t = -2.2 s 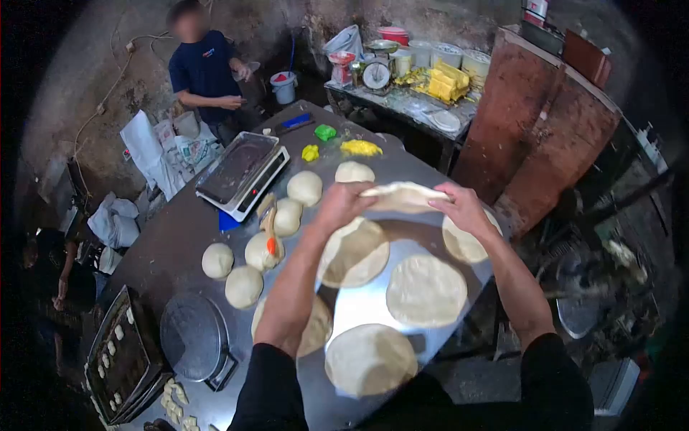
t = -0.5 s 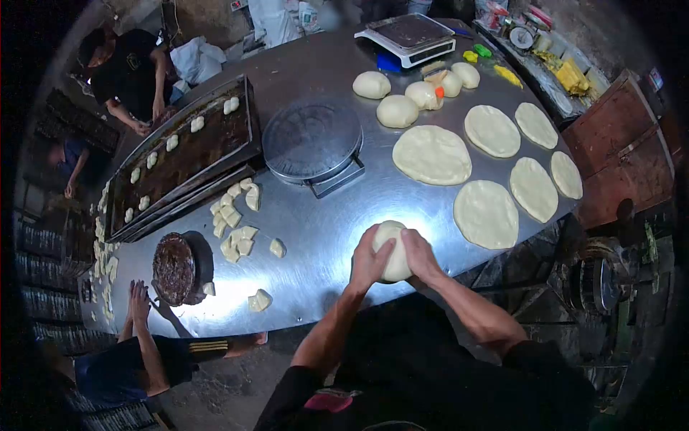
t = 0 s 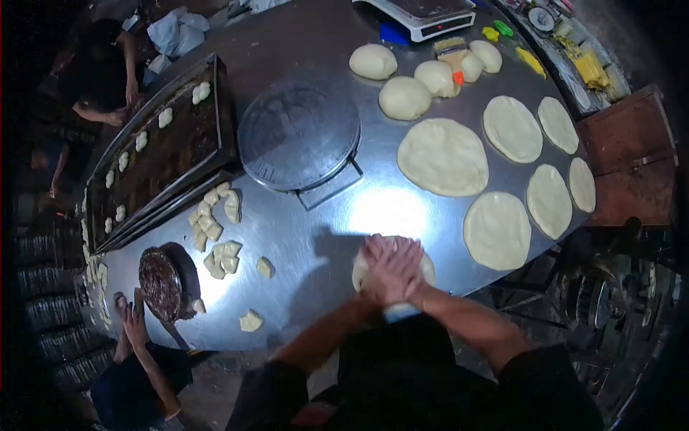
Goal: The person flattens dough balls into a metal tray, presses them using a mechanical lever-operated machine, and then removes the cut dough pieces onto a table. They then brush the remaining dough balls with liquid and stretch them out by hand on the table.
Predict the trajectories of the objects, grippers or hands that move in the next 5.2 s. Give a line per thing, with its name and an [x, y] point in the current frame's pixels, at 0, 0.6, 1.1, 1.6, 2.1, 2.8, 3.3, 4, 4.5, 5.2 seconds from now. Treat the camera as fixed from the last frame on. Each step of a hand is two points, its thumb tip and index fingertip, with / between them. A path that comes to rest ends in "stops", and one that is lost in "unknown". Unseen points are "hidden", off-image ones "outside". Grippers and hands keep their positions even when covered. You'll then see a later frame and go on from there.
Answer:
large piece of dough: [393, 269] [384, 269] [393, 269] [399, 255] [403, 253] [403, 255] [402, 246] [403, 259] [404, 253] [402, 248]
left hand: [417, 281]/[419, 250] [390, 320]/[389, 290] [386, 254]/[374, 246] [411, 292]/[409, 276] [419, 313]/[423, 286] [416, 269]/[411, 239] [385, 262]/[380, 230] [408, 331]/[407, 300] [421, 328]/[424, 302] [456, 302]/[454, 271]
right hand: [396, 281]/[410, 246] [390, 286]/[382, 263] [401, 260]/[411, 248] [409, 264]/[410, 244] [352, 233]/[362, 199] [412, 250]/[418, 227] [419, 241]/[418, 213] [411, 284]/[414, 272] [349, 251]/[358, 217] [395, 217]/[390, 190]

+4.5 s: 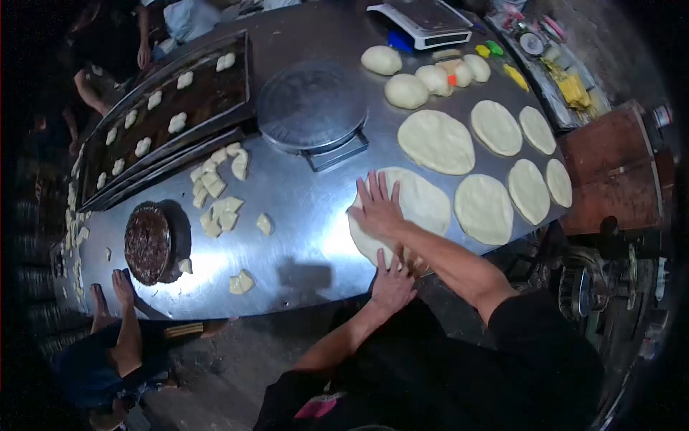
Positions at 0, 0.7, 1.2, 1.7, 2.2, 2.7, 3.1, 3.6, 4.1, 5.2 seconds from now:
large piece of dough: [399, 221] [396, 219] [402, 220] [397, 229] [490, 190] [508, 89] stops
round metal tray with handle: [311, 106] [311, 106] [311, 106] [311, 106] [311, 106] [311, 106] [311, 106] [309, 107] [313, 58] [356, 238]
left hand: [417, 292]/[420, 265] [450, 266]/[447, 236] [379, 191]/[368, 179] [397, 210]/[384, 199] [506, 153]/[501, 144] [510, 106]/[509, 98] [453, 209]/[449, 205] [263, 323]/[261, 315] [307, 326]/[305, 320] [304, 255]/[298, 241]
right hand: [352, 211]/[362, 180] [395, 183]/[391, 159] [421, 178]/[422, 161] [411, 207]/[420, 192] [540, 177]/[539, 170] [532, 112]/[531, 105] [457, 126]/[450, 120] [318, 174]/[327, 161] [344, 68]/[361, 68] [458, 215]/[461, 220]

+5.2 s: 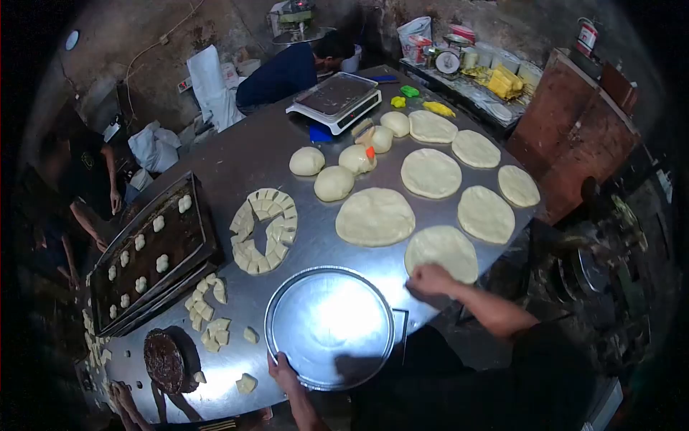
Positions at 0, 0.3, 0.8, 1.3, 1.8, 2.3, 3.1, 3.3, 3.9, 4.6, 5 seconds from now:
round metal tray with handle: [329, 328] [329, 339] [325, 335] [324, 345] [338, 325] [331, 319] [331, 323] [333, 323] [341, 319] [330, 320] [331, 324]
pastry brush with orange-tipped handle: [366, 138] [366, 138] [406, 96] [420, 99] [366, 337] [354, 294] [300, 307] [371, 310] [365, 372] [457, 219] [455, 265]
left hand: [283, 353]/[276, 343] [284, 361]/[278, 358] [290, 344]/[275, 353] [284, 360]/[278, 362] [282, 350]/[281, 350] [276, 345]/[274, 341] [269, 341]/[269, 335] [270, 339]/[271, 335] [276, 329]/[274, 324] [271, 332]/[271, 329] [277, 310]/[266, 305]
right hand: [407, 280]/[415, 281] [378, 151]/[371, 144] [408, 98]/[407, 92] [422, 96]/[422, 94] [361, 326]/[357, 329] [354, 328]/[358, 327] [292, 317]/[283, 317] [358, 324]/[353, 319] [367, 382]/[356, 381] [456, 229]/[456, 226] [463, 272]/[463, 265]

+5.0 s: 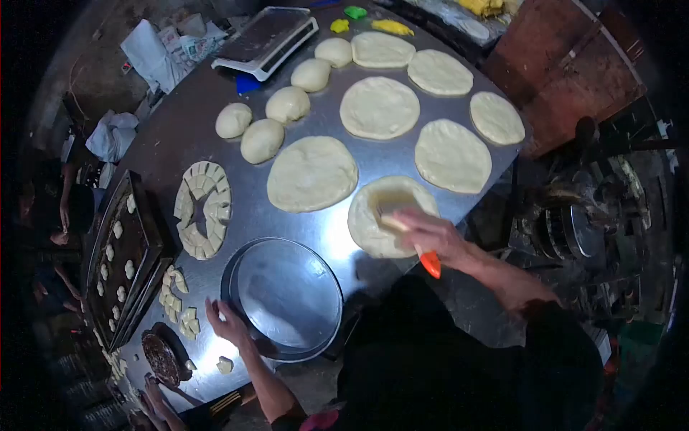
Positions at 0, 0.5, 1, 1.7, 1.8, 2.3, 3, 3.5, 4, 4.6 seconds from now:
round metal tray with handle: [282, 300] [282, 299] [282, 299] [282, 299] [282, 299] [282, 299] [312, 297] [308, 298] [305, 309] [316, 298]
pastry brush with orange-tipped handle: [407, 232] [457, 136] stops
flattened dough disc: [392, 217] [398, 215] [396, 219] [277, 315] [269, 315] [285, 297] [310, 296] [303, 300] [305, 308] [318, 295]
left hand: [222, 301]/[213, 297] [389, 182]/[383, 175] [385, 193]/[383, 192] [243, 321]/[246, 303] [234, 302]/[241, 290] [281, 327]/[264, 311] [279, 300]/[272, 280] [252, 291]/[248, 277] [285, 314]/[269, 294] [302, 301]/[284, 277]
right hand: [412, 249]/[410, 243] [451, 168]/[434, 142] [417, 192]/[409, 195] [290, 302]/[287, 283] [268, 288]/[269, 272] [261, 293]/[257, 270] [304, 289]/[303, 262] [267, 304]/[265, 277] [284, 299]/[283, 274] [305, 275]/[302, 251]

